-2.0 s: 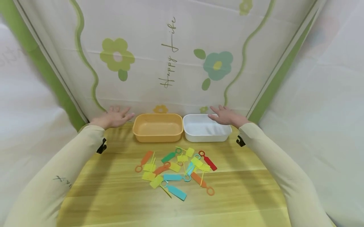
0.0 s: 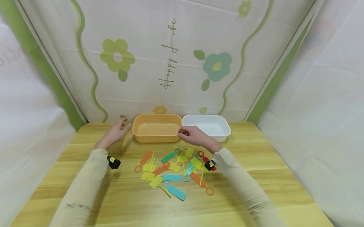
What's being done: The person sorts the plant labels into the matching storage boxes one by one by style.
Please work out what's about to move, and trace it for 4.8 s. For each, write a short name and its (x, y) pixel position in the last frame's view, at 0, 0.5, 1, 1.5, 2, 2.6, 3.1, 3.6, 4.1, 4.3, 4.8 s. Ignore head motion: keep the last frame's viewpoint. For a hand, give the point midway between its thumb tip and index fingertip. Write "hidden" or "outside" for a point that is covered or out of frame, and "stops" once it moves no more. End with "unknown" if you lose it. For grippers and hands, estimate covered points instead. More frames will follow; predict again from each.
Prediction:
yellow plant label with stem: (148, 168) (148, 168) (148, 168) (148, 168) (148, 168) (148, 168) (148, 168) (150, 164) (155, 153) (158, 147) (171, 133)
yellow plant label with stem: (148, 177) (148, 177) (148, 177) (148, 177) (148, 177) (148, 177) (148, 177) (147, 172) (157, 157) stops
left hand: (127, 121) (130, 124) (131, 127) stops
right hand: (178, 136) (169, 144) (162, 149) (155, 157) (154, 158) (153, 159) (153, 161) (159, 159) (169, 146) (173, 141) (186, 130)

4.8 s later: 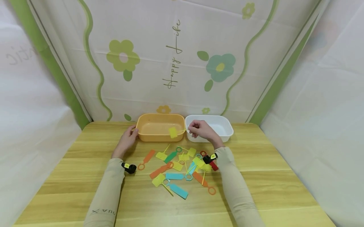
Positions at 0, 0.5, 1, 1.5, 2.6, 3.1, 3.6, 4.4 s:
yellow plant label with stem: (173, 132) (185, 125) (195, 124) (201, 134) stops
right hand: (189, 130) (201, 125) (210, 125) (210, 122) (177, 146) (165, 151) (163, 153) (164, 154)

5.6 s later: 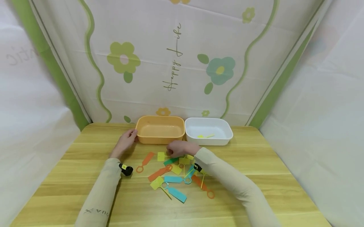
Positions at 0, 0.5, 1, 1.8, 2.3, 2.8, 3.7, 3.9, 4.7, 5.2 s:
yellow plant label with stem: (161, 156) (161, 156) (161, 156) (160, 156) (159, 156) (162, 149) (185, 133) (189, 131) (195, 130) (196, 132)
right hand: (171, 156) (173, 156) (166, 158) (160, 158) (159, 156) (164, 149) (187, 132) (191, 130) (197, 130) (200, 128)

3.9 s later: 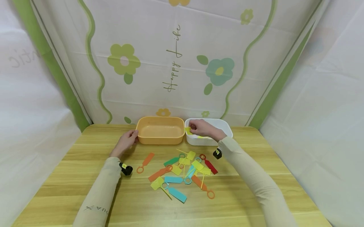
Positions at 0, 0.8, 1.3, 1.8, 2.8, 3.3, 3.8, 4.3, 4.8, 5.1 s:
yellow plant label with stem: (188, 131) (195, 130) (196, 132) (194, 137) stops
right hand: (191, 131) (197, 130) (200, 128) (200, 129) (190, 144) (184, 157) (180, 163) stops

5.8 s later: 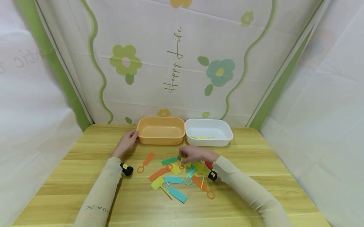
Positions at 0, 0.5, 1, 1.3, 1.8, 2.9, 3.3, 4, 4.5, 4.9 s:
yellow plant label with stem: (187, 164) (194, 148) (202, 133) (204, 129) (207, 131) (192, 132) stops
right hand: (182, 162) (190, 144) (200, 130) (204, 125) (205, 128) (205, 123) (204, 123) (195, 128) (189, 142) (184, 152)

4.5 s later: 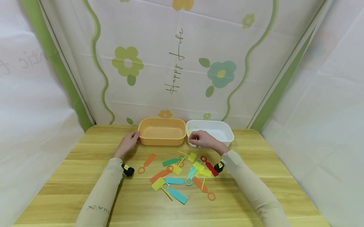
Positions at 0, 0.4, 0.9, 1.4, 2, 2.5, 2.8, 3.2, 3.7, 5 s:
yellow plant label with stem: (177, 170) (177, 170) (177, 170) (177, 169) (177, 169) (174, 169) (175, 169) (176, 164) (177, 152) (195, 128)
right hand: (190, 143) (185, 153) (181, 163) (179, 165) (179, 167) (180, 169) (182, 170) (183, 167) (184, 156) (201, 132)

